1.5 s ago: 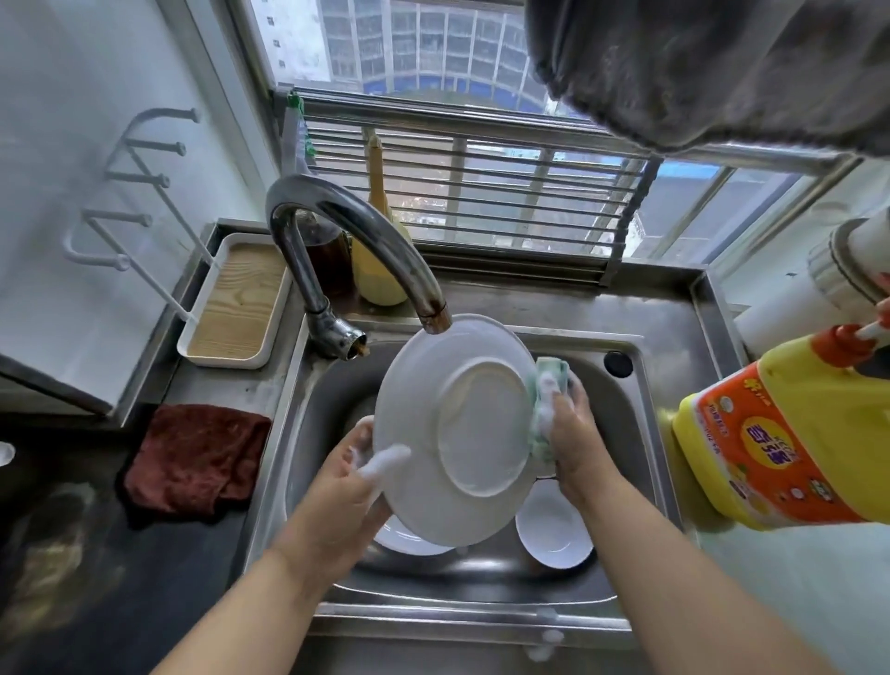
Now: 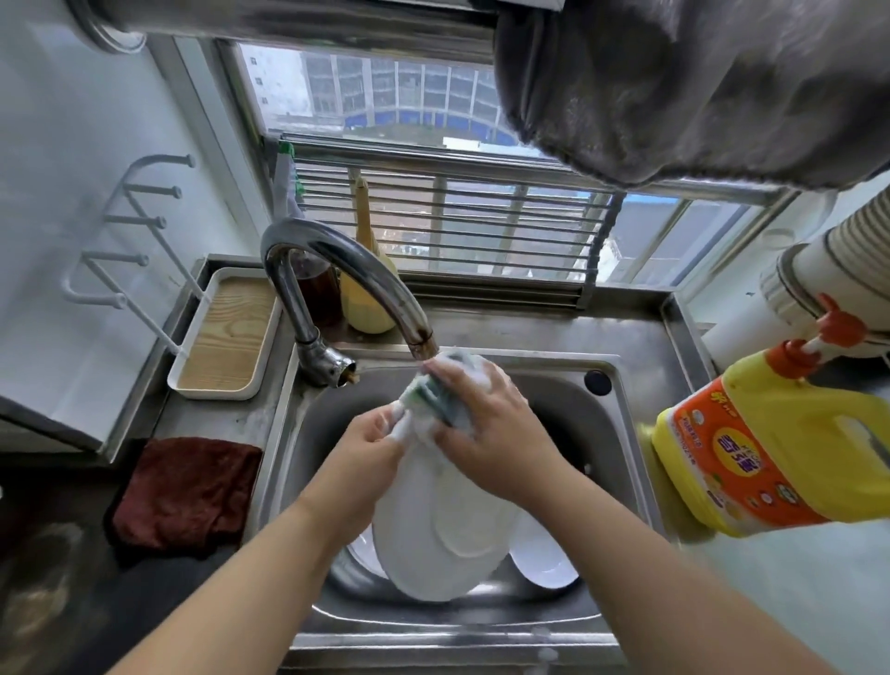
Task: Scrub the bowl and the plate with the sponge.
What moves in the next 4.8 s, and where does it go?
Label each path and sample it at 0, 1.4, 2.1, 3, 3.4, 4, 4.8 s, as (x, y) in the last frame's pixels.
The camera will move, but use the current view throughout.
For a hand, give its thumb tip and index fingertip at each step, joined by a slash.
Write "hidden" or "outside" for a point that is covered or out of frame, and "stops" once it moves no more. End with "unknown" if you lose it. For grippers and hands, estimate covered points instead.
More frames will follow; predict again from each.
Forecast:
large white plate: (442, 508) (451, 505) (452, 451) (423, 465) (455, 484) (431, 508) (436, 457)
green soapy sponge: (445, 390) (455, 389) (512, 405) (543, 493) (542, 499) (518, 496) (506, 505)
left hand: (436, 411)/(448, 426) (435, 422)/(458, 437) (398, 400)/(426, 409) (391, 447)/(405, 460) (426, 492)/(427, 502) (415, 476)/(415, 490) (390, 455)/(376, 452)
right hand: (427, 414)/(424, 360) (434, 403)/(442, 365) (484, 408)/(499, 359) (528, 452)/(524, 457) (521, 462)/(503, 468) (479, 448)/(475, 489) (474, 468)/(490, 474)

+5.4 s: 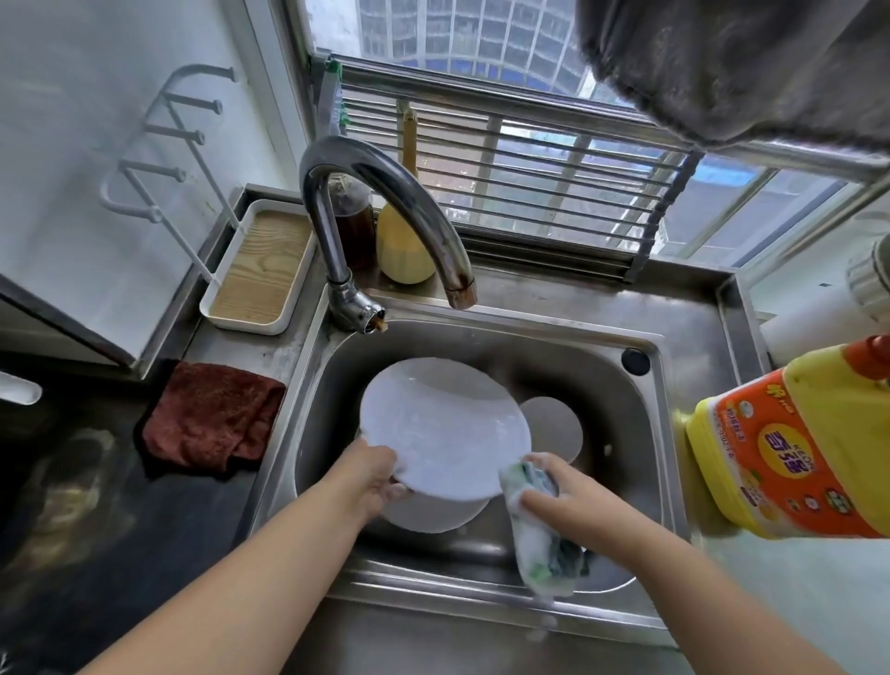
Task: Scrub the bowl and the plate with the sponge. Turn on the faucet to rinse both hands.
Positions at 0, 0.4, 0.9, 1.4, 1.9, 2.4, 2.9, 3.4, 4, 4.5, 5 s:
large white plate: (445, 427) (431, 445) (415, 455) (428, 453) stops
green soapy sponge: (540, 529) (532, 512) (496, 487) (502, 470) (511, 432) (478, 361) (544, 316) (560, 301) stops
left hand: (397, 471)/(404, 424) (376, 479)/(392, 436) (375, 471)/(366, 468) (376, 462)/(380, 460) (386, 461)/(398, 452) (369, 439)/(381, 427) (366, 454)/(375, 442) (368, 437)/(380, 432) (385, 322)/(377, 330) (384, 328)/(377, 332) (384, 330)/(377, 334)
right hand: (513, 499)/(514, 454) (514, 485)/(529, 443) (471, 470)/(503, 460) (490, 448)/(483, 445) (503, 427)/(515, 405) (472, 365)/(480, 328) (531, 315)/(562, 298) (553, 301)/(573, 289) (497, 425)/(490, 423) (503, 444)/(492, 445) (489, 439)/(480, 445)

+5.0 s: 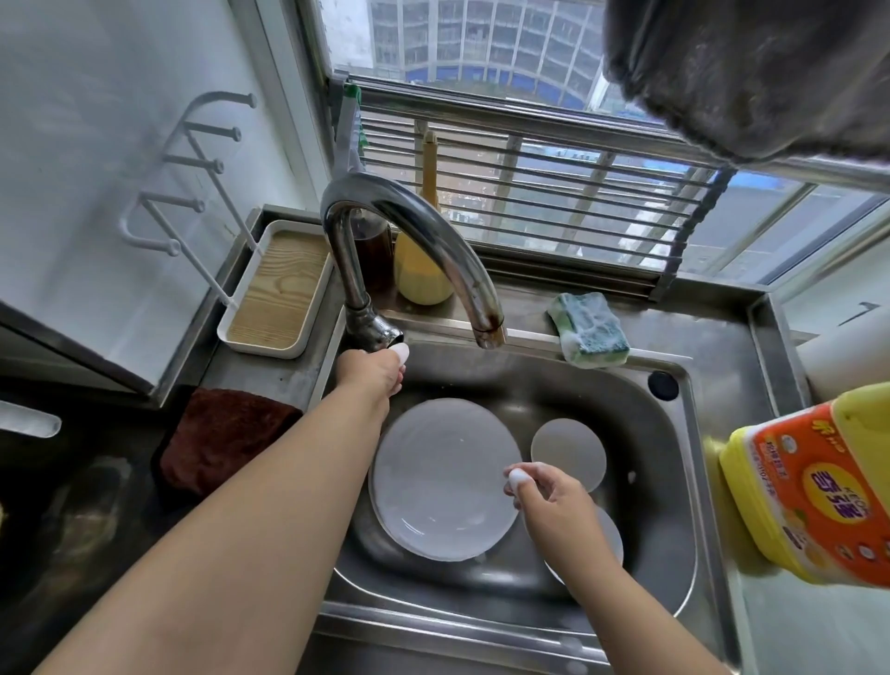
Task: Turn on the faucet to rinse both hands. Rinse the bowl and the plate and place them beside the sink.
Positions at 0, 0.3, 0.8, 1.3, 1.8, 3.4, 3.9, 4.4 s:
left hand: (402, 353)/(395, 358) (395, 360)/(395, 359) (407, 343)/(399, 352) (411, 351)/(400, 359) (454, 412)/(499, 415) (467, 388)/(471, 395) (463, 402)/(506, 399) (506, 416)/(512, 444)
right hand: (512, 471)/(502, 478) (509, 468)/(498, 475) (518, 474)/(503, 486) (512, 456)/(494, 462) (490, 403)/(475, 402) (454, 427)/(451, 392) (476, 407)/(475, 398) (476, 417)/(471, 423)

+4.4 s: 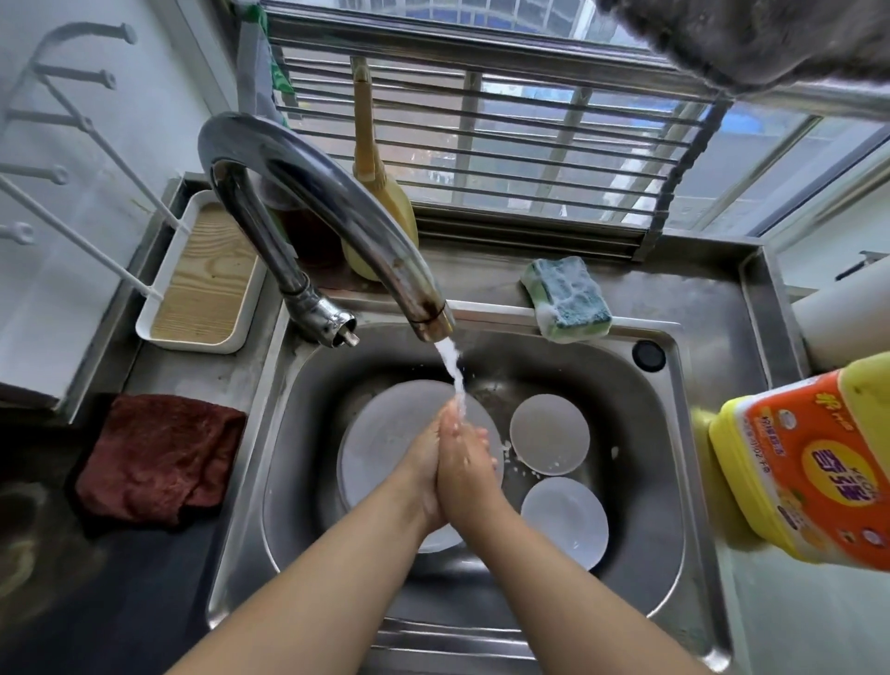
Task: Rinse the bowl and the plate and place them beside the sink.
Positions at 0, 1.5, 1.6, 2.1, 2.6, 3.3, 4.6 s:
small white bowl: (565, 522) (446, 422) (449, 448) (439, 453) (459, 424) (429, 409) (459, 443)
left hand: (477, 403)/(485, 433) (434, 432)/(428, 396) (438, 464)/(449, 414) (416, 419)/(440, 438) (408, 382)/(443, 390) (375, 365)/(415, 382) (437, 472)/(436, 427)
right hand: (442, 408)/(441, 411) (467, 479)/(448, 467) (480, 484)/(470, 477) (439, 461)/(459, 450) (504, 375)/(488, 381) (446, 364)/(438, 389) (471, 499)/(472, 494)

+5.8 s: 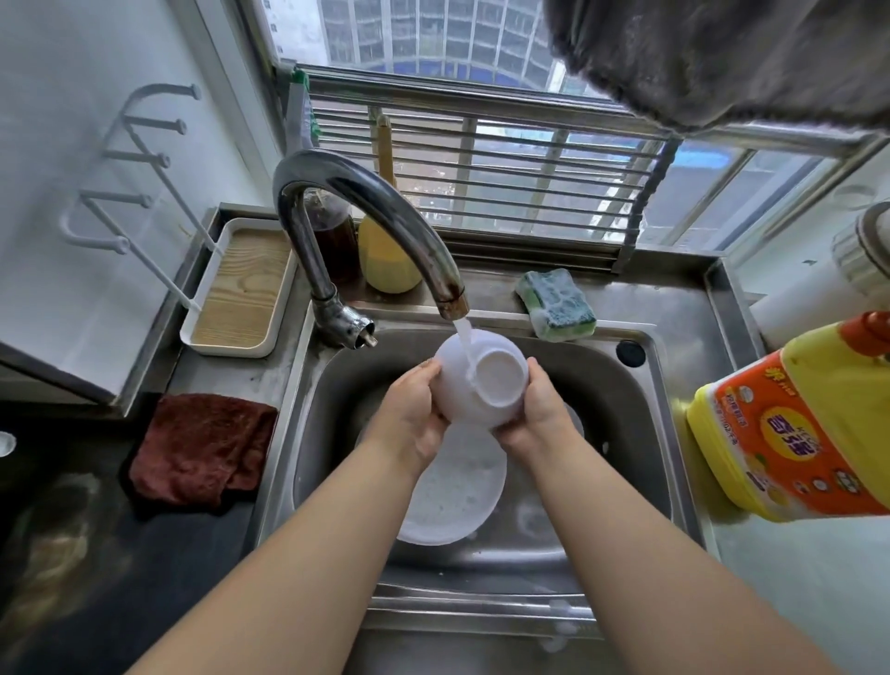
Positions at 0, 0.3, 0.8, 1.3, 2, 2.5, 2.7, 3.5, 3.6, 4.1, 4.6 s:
small white bowl: (480, 379) (512, 368) (500, 350) (413, 352) (485, 394) (457, 435) (469, 468) (811, 575) (856, 597) (857, 509) (861, 536)
left hand: (439, 362)/(461, 360) (476, 341)/(494, 343) (454, 326)/(465, 322) (356, 342)/(387, 334) (472, 399)/(482, 394) (434, 447)/(446, 425) (445, 403)/(457, 431) (609, 501)/(615, 505) (620, 496)/(630, 502) (615, 465)/(626, 470) (515, 459)/(493, 462)
right hand: (525, 355)/(485, 364) (560, 342)/(521, 353) (550, 338)/(504, 335) (473, 329)/(437, 324) (470, 442)/(449, 408) (466, 483)/(488, 474) (471, 470)/(481, 469) (813, 611)/(824, 637) (851, 636)/(852, 645) (826, 568)/(810, 544) (684, 505)/(682, 486)

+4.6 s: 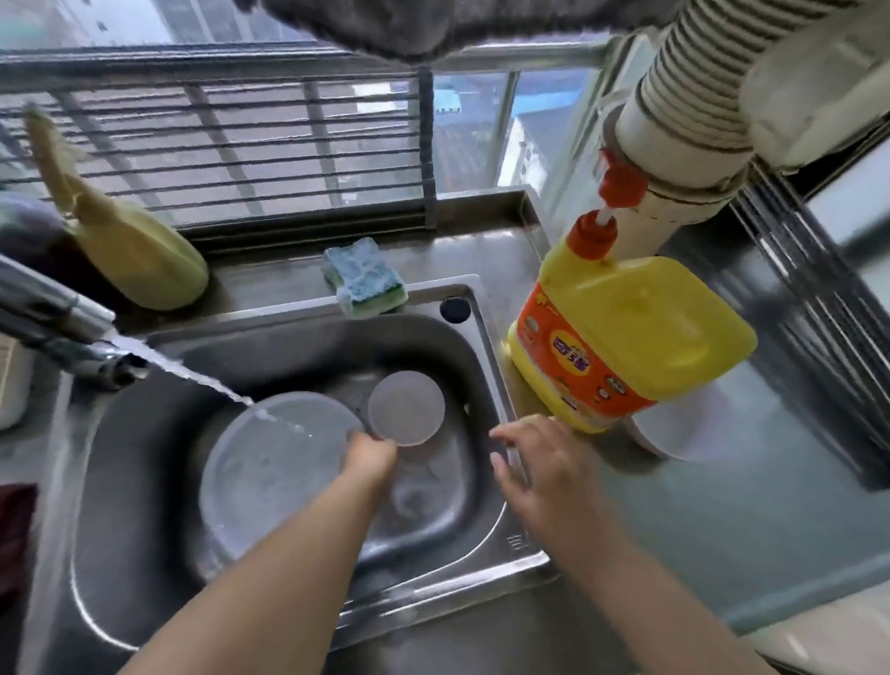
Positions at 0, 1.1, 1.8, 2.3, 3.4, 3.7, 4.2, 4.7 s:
small white bowl: (406, 408) (269, 428) (261, 417) (256, 404) (279, 450) (274, 438) (288, 445) (262, 419)
left hand: (387, 443)/(373, 452) (235, 461)/(243, 415) (220, 397)/(255, 398) (197, 408)/(214, 381) (243, 489)/(271, 439) (244, 477)/(270, 430) (250, 474)/(273, 428) (203, 385)/(272, 400)
right hand: (496, 455)/(494, 436) (316, 528)/(305, 510) (267, 403)/(275, 408) (301, 359)/(273, 379) (315, 529)/(328, 506) (329, 525)/(313, 509) (332, 507)/(327, 476) (225, 421)/(272, 416)

